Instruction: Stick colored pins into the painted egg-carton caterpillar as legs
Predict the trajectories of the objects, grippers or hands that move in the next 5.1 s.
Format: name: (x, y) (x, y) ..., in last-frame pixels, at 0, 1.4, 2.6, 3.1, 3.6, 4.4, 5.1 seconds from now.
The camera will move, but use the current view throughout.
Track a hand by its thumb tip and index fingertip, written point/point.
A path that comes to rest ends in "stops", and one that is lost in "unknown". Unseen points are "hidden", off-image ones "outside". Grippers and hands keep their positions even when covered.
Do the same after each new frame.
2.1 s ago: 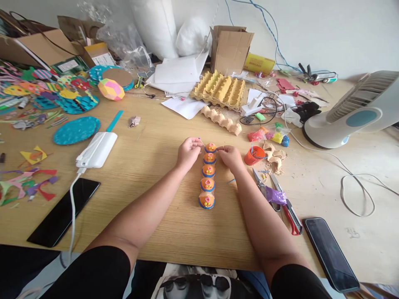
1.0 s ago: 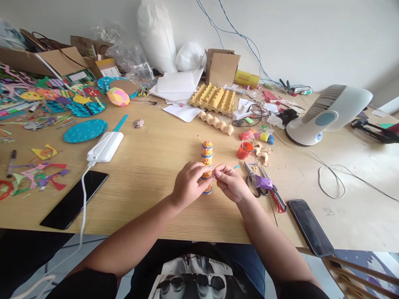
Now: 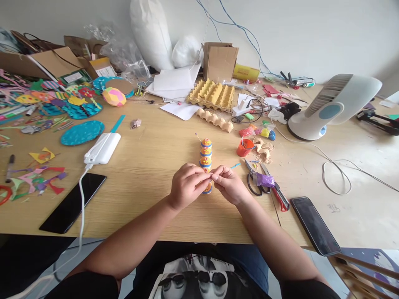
toothpick pin with purple tip: hidden hidden hidden hidden (218, 166) (210, 172) (212, 171)
left hand: (209, 178)/(211, 176) (207, 183)/(213, 181) (204, 171)/(203, 172) (203, 170)/(203, 171) (200, 166)/(202, 172) (208, 173)/(209, 174) (206, 171)/(203, 175)
right hand: (214, 175)/(216, 177) (213, 181)/(213, 182) (251, 144)/(251, 144) (251, 142)/(250, 141) (218, 164)/(221, 169) (211, 170)/(211, 172) (214, 168)/(214, 173)

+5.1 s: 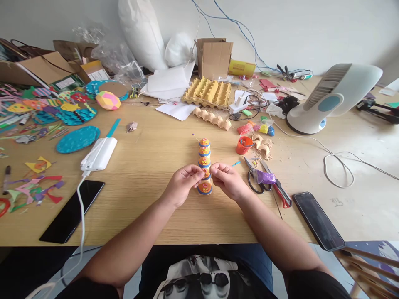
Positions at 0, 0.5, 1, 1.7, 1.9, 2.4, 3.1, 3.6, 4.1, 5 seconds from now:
toothpick pin with purple tip: (210, 171) (206, 174) (207, 179) (208, 182) (208, 184) (207, 179) (209, 172) (211, 170) (227, 138) (216, 137)
left hand: (204, 172)/(202, 175) (200, 169)/(202, 170) (203, 172)/(206, 173) (202, 172)/(206, 170) (205, 176)/(207, 171) (203, 173)/(204, 176) (201, 170)/(206, 172) (209, 178)/(209, 180) (189, 153)/(184, 150) (199, 146)/(194, 138)
right hand: (212, 168)/(213, 173) (207, 174)/(208, 178) (205, 179)/(205, 181) (207, 177)/(207, 182) (207, 179)/(206, 184) (204, 180)/(206, 183) (208, 175)/(208, 177) (209, 173)/(211, 174) (222, 137)/(224, 140) (215, 136)/(214, 139)

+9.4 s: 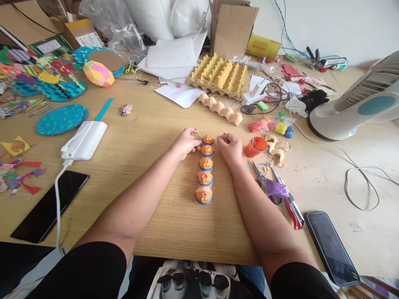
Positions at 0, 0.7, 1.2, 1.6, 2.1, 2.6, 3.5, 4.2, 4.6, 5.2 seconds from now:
left hand: (201, 142)/(198, 133) (201, 142)/(198, 133) (201, 143)/(199, 132) (189, 135)/(183, 123) (193, 154)/(194, 149) (208, 182)/(213, 181) (200, 179)/(202, 180) stops
right hand: (219, 138)/(218, 141) (218, 139)/(217, 139) (223, 143)/(218, 137) (232, 133)/(230, 128) (224, 149)/(228, 143) (212, 184)/(210, 169) (233, 173)/(236, 170) (257, 143)/(257, 141) (258, 144)/(257, 140) (257, 141)/(261, 142)

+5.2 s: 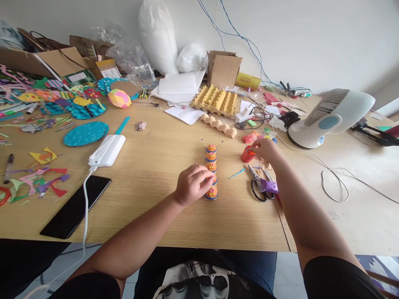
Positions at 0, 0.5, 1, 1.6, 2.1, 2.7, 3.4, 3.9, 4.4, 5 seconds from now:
toothpick pin with purple tip: hidden (225, 164) (223, 168) (223, 173) (219, 176) (223, 173) (221, 174) (219, 174) stops
left hand: (211, 178)/(213, 177) (208, 168)/(210, 168) (209, 169)/(214, 169) (213, 174)/(216, 172) (214, 176)/(216, 177) (205, 165)/(206, 164) (209, 165)/(210, 167) (209, 166)/(208, 173) (211, 170)/(209, 178) (214, 173)/(210, 175)
right hand: (250, 149)/(252, 150) (234, 162)/(235, 167) (231, 166)/(231, 169) (227, 170)/(226, 174) (223, 174)/(222, 180) (228, 169)/(227, 176) (228, 169)/(223, 176) (225, 172)/(219, 178) (223, 172)/(219, 176) (220, 174)/(217, 179)

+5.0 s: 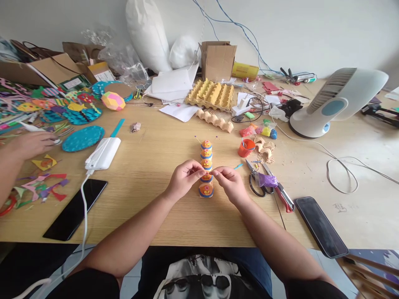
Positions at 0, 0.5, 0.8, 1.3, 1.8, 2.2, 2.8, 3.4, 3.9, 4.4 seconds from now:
toothpick pin with purple tip: (209, 173) (209, 171) (209, 172) (209, 172) (209, 172) (209, 173) (210, 172) (189, 153) (185, 152) (195, 149)
left hand: (206, 170)/(203, 172) (201, 167)/(205, 169) (204, 170)/(206, 172) (204, 169)/(205, 173) (205, 170)/(205, 171) (205, 169)/(205, 172) (208, 173)/(207, 171) (186, 151)/(182, 153) (182, 149)/(176, 151) (193, 146)/(189, 147)
right hand: (212, 171)/(211, 176) (216, 168)/(213, 174) (214, 170)/(212, 175) (213, 171)/(212, 177) (213, 170)/(212, 176) (214, 170)/(212, 176) (213, 170)/(211, 175) (224, 162)/(221, 161) (215, 156)/(214, 150) (213, 158)/(211, 151)

